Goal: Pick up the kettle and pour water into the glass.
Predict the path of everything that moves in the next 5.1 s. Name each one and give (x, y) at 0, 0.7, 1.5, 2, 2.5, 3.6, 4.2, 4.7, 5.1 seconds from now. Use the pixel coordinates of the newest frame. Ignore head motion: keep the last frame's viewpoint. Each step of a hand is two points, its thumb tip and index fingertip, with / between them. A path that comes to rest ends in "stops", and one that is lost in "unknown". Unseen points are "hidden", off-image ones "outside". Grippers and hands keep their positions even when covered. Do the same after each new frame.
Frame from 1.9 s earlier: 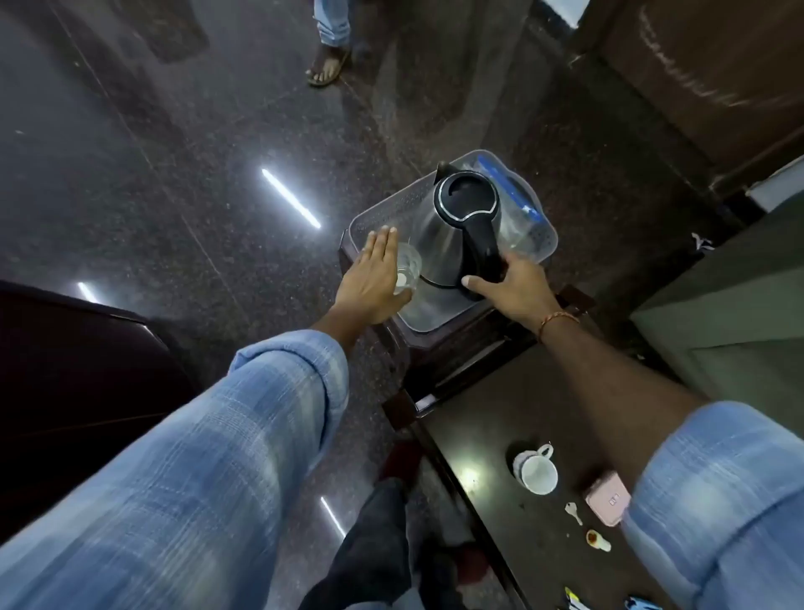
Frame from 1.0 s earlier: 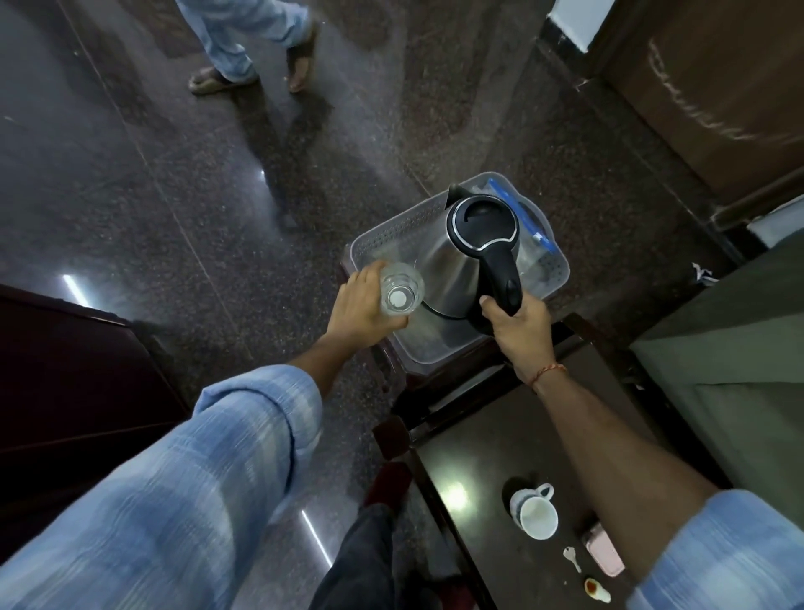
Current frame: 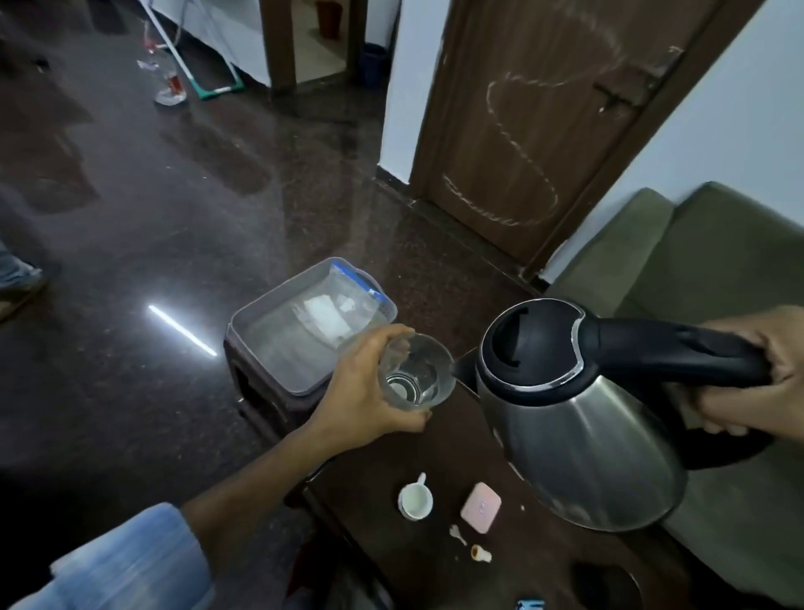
steel electric kettle: hidden hidden hidden hidden hidden hidden hidden (319, 314) (277, 311)

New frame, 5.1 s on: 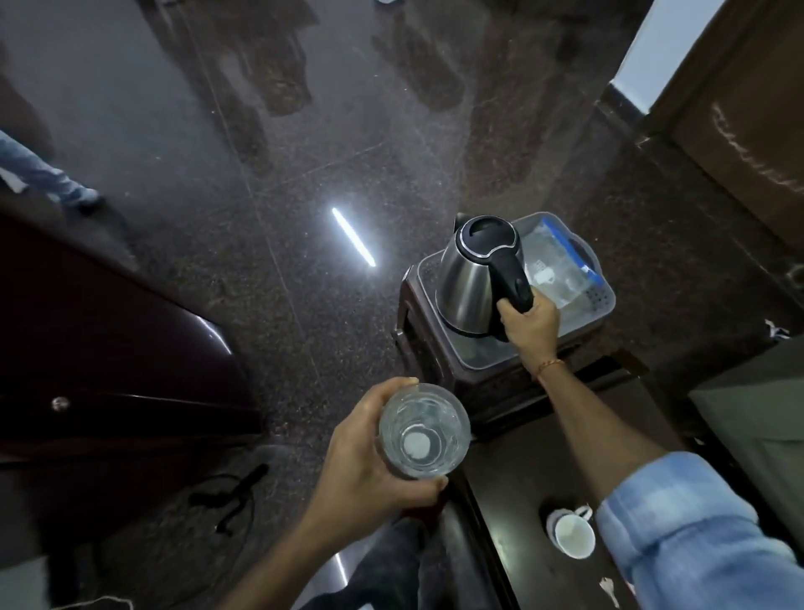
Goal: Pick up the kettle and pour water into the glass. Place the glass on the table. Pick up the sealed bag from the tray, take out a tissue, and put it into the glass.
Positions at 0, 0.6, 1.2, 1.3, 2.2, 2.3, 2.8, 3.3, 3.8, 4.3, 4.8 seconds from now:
steel electric kettle: (479, 275) (483, 285) (481, 293) stops
clear drinking glass: (423, 431) (439, 411) (759, 548) outside outside outside outside stops
left hand: (440, 478)/(414, 384) (453, 454)/(434, 363) (751, 606)/(779, 514) outside outside outside outside (769, 589)/(785, 492) (595, 395)/(588, 318) (603, 326)/(580, 272) (584, 309)/(570, 267)
right hand: (502, 303)/(509, 312) (498, 328)/(524, 314) outside outside outside outside outside outside (691, 361)/(744, 345) (602, 276)/(617, 261) (572, 254)/(576, 257)

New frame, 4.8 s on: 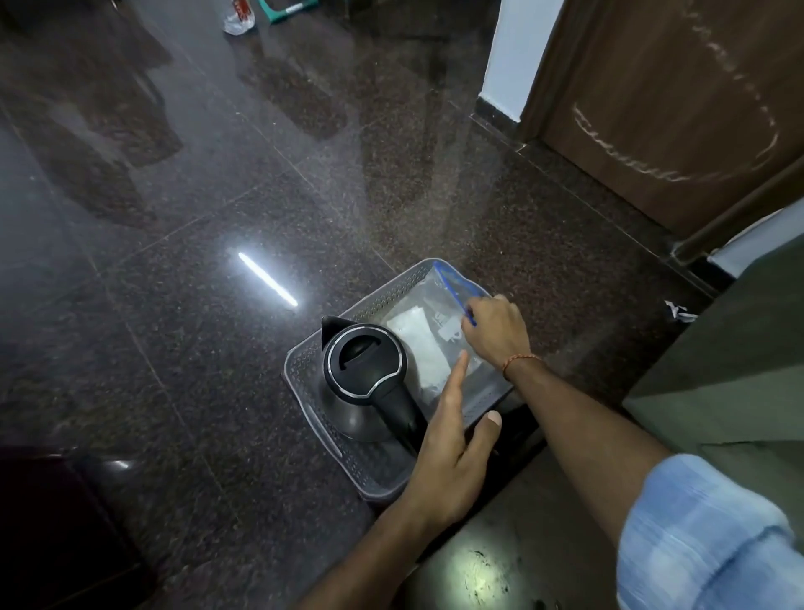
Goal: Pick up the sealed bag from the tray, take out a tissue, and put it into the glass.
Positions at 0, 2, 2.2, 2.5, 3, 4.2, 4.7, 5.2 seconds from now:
clear zip bag with blue seal: (437, 330) outside outside hidden hidden outside outside outside

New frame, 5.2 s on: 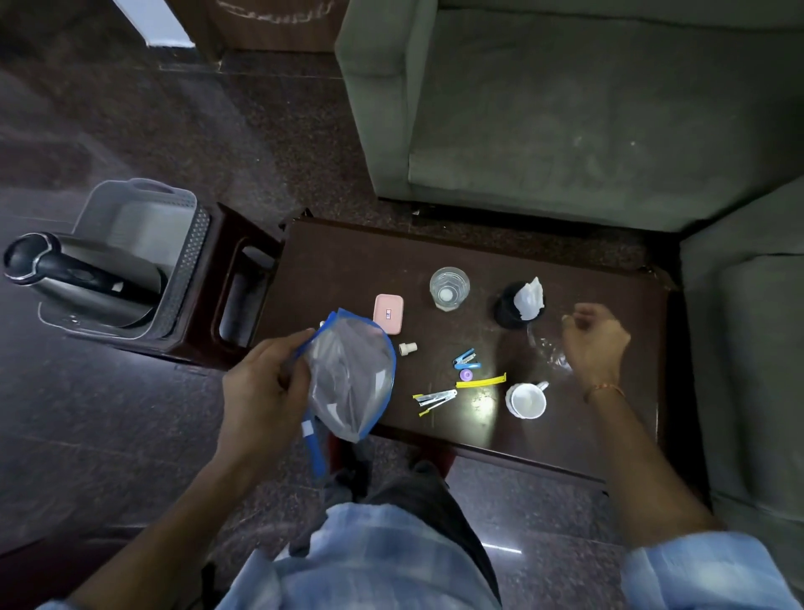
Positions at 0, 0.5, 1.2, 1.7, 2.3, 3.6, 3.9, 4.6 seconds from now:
clear zip bag with blue seal: (349, 377) (334, 360) (296, 332) (300, 359) (363, 328) (572, 321) (642, 336) (593, 339)
left hand: (300, 361)/(311, 330) (274, 343)/(283, 315) (218, 320)/(214, 299) (191, 334)/(230, 310) (260, 325)/(247, 272) (428, 329)/(411, 277) (421, 358)/(425, 313) (467, 380)/(464, 337)
right hand: (568, 318)/(574, 310) (529, 374)/(533, 364) (199, 397)/(280, 301) (251, 341)/(239, 319) (357, 347)/(360, 338) (619, 364)/(673, 340) (679, 377)/(678, 377) (603, 369)/(604, 370)

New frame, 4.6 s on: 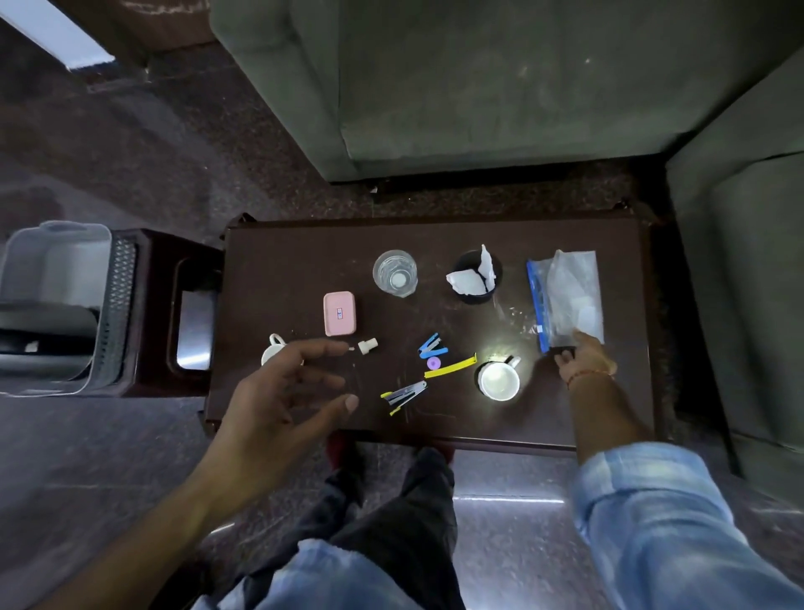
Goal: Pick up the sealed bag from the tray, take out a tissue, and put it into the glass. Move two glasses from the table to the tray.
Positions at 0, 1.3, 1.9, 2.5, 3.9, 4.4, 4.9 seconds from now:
small white cup: (274, 352) (282, 359) (287, 357) (266, 349) outside (27, 253) (46, 255)
small white cup: (499, 380) (491, 376) (481, 376) (428, 366) outside (54, 244) (76, 250)
left hand: (352, 409)/(346, 355) (287, 383)/(281, 345) (288, 375)/(282, 342) (261, 370)/(256, 333) outside outside/(19, 249) (22, 257)/(47, 251)
right hand: (572, 335)/(572, 336) (479, 390)/(496, 368) (471, 381)/(485, 373) (414, 378)/(434, 356) outside (54, 242)/(43, 246) (74, 245)/(69, 247)

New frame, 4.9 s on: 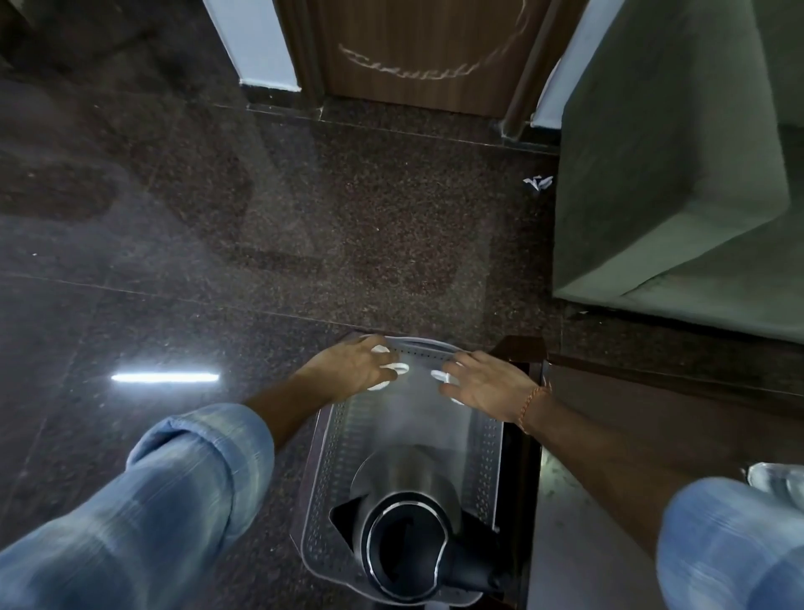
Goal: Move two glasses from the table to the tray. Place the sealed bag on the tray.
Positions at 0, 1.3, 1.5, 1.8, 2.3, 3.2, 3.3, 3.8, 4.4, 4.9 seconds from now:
small white cup: (452, 384) (487, 393) stops
left hand: (372, 374)/(398, 369) (531, 416)/(573, 408) (719, 510)/(769, 496) outside outside outside outside outside outside outside
right hand: (465, 383)/(441, 376) (795, 582)/(775, 491) outside outside outside outside outside outside outside outside

